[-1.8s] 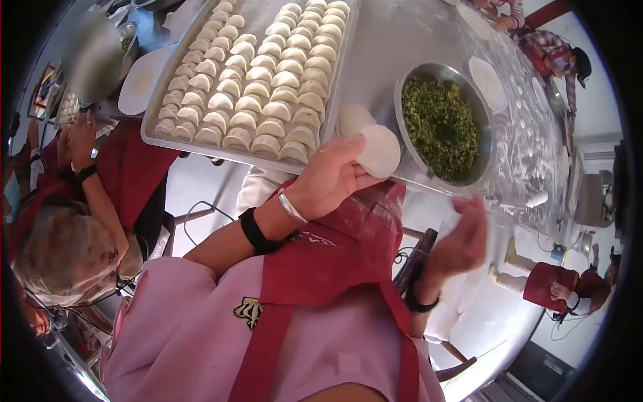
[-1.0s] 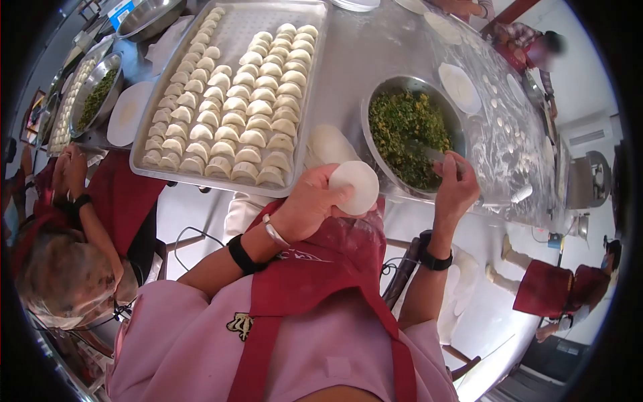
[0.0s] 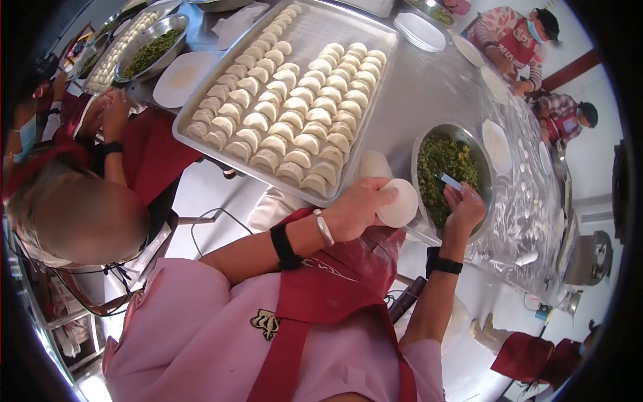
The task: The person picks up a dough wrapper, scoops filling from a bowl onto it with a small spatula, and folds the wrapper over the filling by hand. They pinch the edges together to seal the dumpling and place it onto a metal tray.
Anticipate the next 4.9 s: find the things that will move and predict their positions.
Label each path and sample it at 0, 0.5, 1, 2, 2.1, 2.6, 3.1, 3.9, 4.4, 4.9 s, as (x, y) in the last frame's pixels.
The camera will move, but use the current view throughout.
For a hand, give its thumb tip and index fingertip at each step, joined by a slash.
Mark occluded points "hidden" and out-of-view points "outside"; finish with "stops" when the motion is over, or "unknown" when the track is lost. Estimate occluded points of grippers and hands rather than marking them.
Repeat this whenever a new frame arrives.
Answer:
round dough wrapper (dumpling): (398, 203) (411, 182) (440, 170) (420, 186) (419, 185) (415, 185) (436, 185) (437, 181) (439, 209) (436, 217)
small metal spatula: (451, 182) (456, 180) (470, 187) (447, 203) (450, 203) (443, 204) (459, 198) (465, 230) (446, 237) hidden
left hand: (397, 190)/(408, 192) (411, 168)/(420, 170) (443, 142)/(452, 148) (418, 157)/(435, 172) (416, 157)/(434, 172) (413, 156)/(430, 170) (429, 148)/(450, 169) (427, 144)/(447, 163) (438, 177)/(454, 193) (449, 227)/(455, 211)
right hand: (465, 185)/(462, 183) (471, 189)/(466, 185) (485, 199)/(481, 192) (472, 213)/(465, 207) (476, 216)/(470, 209) (471, 216)/(464, 209) (479, 225)/(473, 214) (479, 250)/(478, 242) (443, 244)/(457, 232) (452, 220)/(458, 215)

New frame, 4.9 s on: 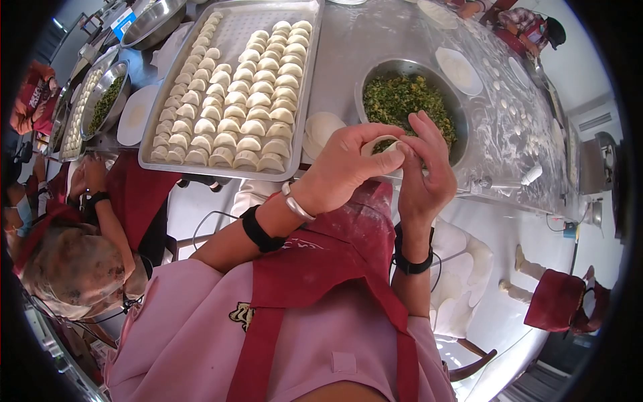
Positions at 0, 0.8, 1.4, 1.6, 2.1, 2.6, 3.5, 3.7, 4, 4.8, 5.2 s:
round dough wrapper (dumpling): (382, 147) (376, 128) (371, 136) (370, 139) (367, 145) (372, 142) (363, 147) (365, 153) (368, 151) (373, 158) (375, 175)
left hand: (397, 151)/(404, 134) (372, 133)/(376, 110) (371, 145)/(379, 122) (371, 145)/(377, 121) (370, 154)/(382, 125) (371, 153)/(377, 124) (372, 159)/(380, 125) (367, 165)/(382, 130) (368, 162)/(378, 118) (370, 166)/(382, 125) (370, 173)/(380, 132)
right hand: (403, 144)/(405, 136) (387, 139)/(397, 122) (385, 140)/(392, 124) (381, 142)/(387, 128) (374, 151)/(383, 133) (388, 146)/(390, 133) (367, 154)/(376, 140) (366, 157)/(373, 147) (364, 159)/(371, 137) (363, 165)/(372, 133) (362, 170)/(368, 153)

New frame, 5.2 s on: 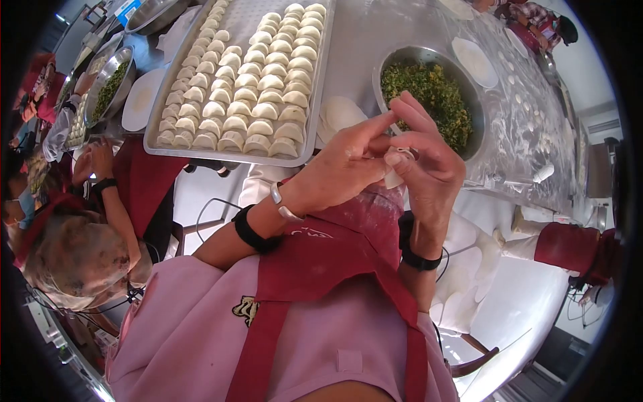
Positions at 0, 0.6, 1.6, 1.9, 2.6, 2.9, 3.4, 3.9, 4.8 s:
round dough wrapper (dumpling): (398, 164) (389, 148) (384, 136) (384, 143) (379, 160) (374, 170) (388, 150) (387, 158) (380, 151)
left hand: (394, 162)/(404, 118) (392, 164)/(405, 135) (367, 132)/(391, 108) (371, 137)/(396, 114) (363, 126)/(400, 134) (367, 124)/(402, 141) (387, 160)/(399, 133) (383, 162)/(399, 144) (378, 166)/(389, 137)
right hand: (385, 158)/(393, 140) (380, 158)/(391, 128) (392, 137)/(402, 111) (396, 136)/(402, 126) (386, 158)/(394, 137) (377, 173)/(381, 159) (391, 147)/(398, 137) (386, 150)/(390, 139) (380, 148)/(388, 131)

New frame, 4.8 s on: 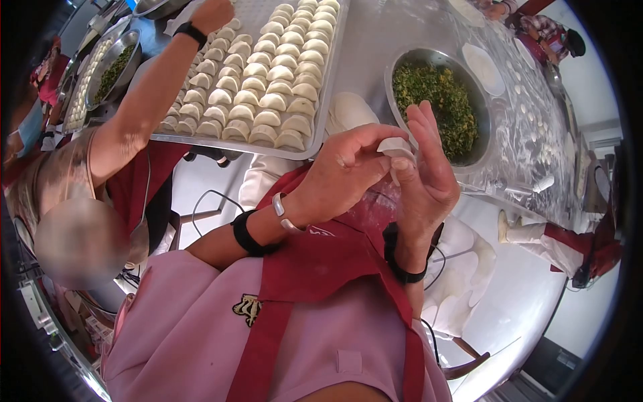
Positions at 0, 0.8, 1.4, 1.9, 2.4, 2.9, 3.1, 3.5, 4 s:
round dough wrapper (dumpling): (395, 149) (395, 151) (396, 155) (340, 61) outside outside outside (333, 2) hidden
left hand: (391, 164)/(403, 135) (388, 131)/(411, 137) (397, 125)/(421, 132) (346, 60)/(356, 57) outside outside outside outside outside
right hand: (396, 146)/(405, 129) (398, 142)/(396, 122) (409, 149)/(412, 122) (411, 164)/(407, 148) (380, 184)/(378, 174) (383, 176)/(382, 167) (383, 176)/(381, 166) (381, 178)/(381, 165) (369, 139)/(377, 117)

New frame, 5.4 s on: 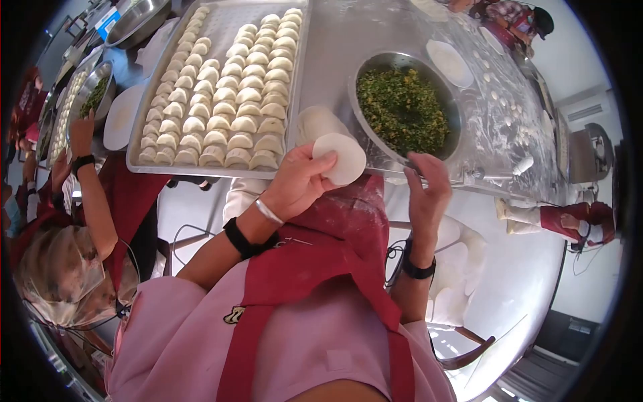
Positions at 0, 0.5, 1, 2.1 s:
small metal spatula: (413, 167) (450, 137) (415, 114) (390, 112)
round dough wrapper: (340, 159) (347, 170) (341, 148) (369, 94)
left hand: (332, 153)/(346, 144) (340, 161)/(354, 153) (332, 134)/(348, 129) (359, 69)/(377, 73)
right hand: (410, 171)/(417, 155) (458, 132)/(457, 130) (427, 108)/(424, 109) (404, 127)/(404, 120)

